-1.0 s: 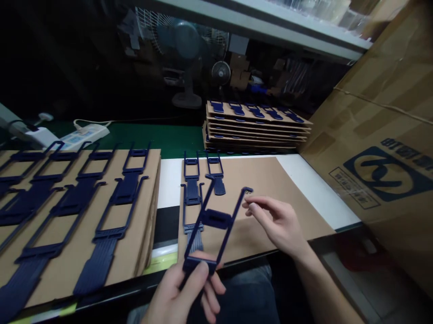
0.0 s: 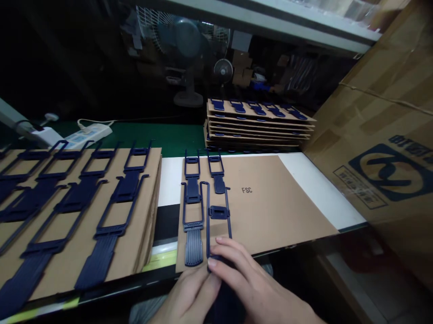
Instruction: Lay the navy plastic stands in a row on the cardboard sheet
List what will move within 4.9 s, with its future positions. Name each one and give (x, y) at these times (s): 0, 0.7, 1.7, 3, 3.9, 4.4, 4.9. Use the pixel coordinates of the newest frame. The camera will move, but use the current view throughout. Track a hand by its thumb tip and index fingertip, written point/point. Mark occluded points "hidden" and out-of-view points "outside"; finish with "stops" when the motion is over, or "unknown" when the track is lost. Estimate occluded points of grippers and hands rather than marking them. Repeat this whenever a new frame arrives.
navy plastic stand: (220, 234) (227, 214) stops
left hand: (220, 269)/(234, 267) (205, 264)/(215, 245) (212, 266)/(214, 236) (210, 264)/(214, 236) (210, 262)/(220, 237) (210, 262)/(218, 237) (210, 263)/(216, 237)
right hand: outside/(208, 266) (227, 272)/(217, 219) (225, 277)/(218, 217) (226, 272)/(219, 214) (214, 179)/(215, 174) (219, 182)/(217, 173) (233, 270)/(223, 222)

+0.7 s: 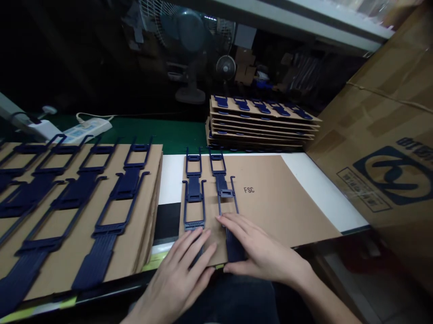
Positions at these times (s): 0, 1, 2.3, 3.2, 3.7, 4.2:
left hand: (206, 265)/(216, 246) (212, 266)/(215, 236) (211, 264)/(215, 236) (210, 263)/(222, 237) (211, 263)/(219, 237) (211, 263)/(218, 237)
right hand: (228, 273)/(219, 219) (226, 278)/(219, 217) (227, 274)/(221, 214) (215, 178)/(216, 172) (221, 181)/(218, 171) (234, 272)/(225, 222)

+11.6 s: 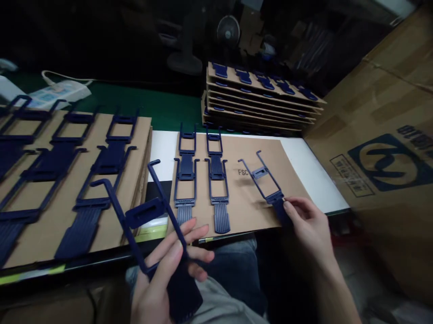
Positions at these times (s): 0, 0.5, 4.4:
navy plastic stand: (268, 187) (256, 190) (241, 146)
navy plastic stand: (157, 243) (137, 255) (180, 209)
left hand: (187, 240)/(188, 223) (171, 240)/(174, 233) (183, 213)/(204, 211)
right hand: (284, 204)/(285, 202) (267, 218)/(270, 204) (209, 279)/(190, 267)

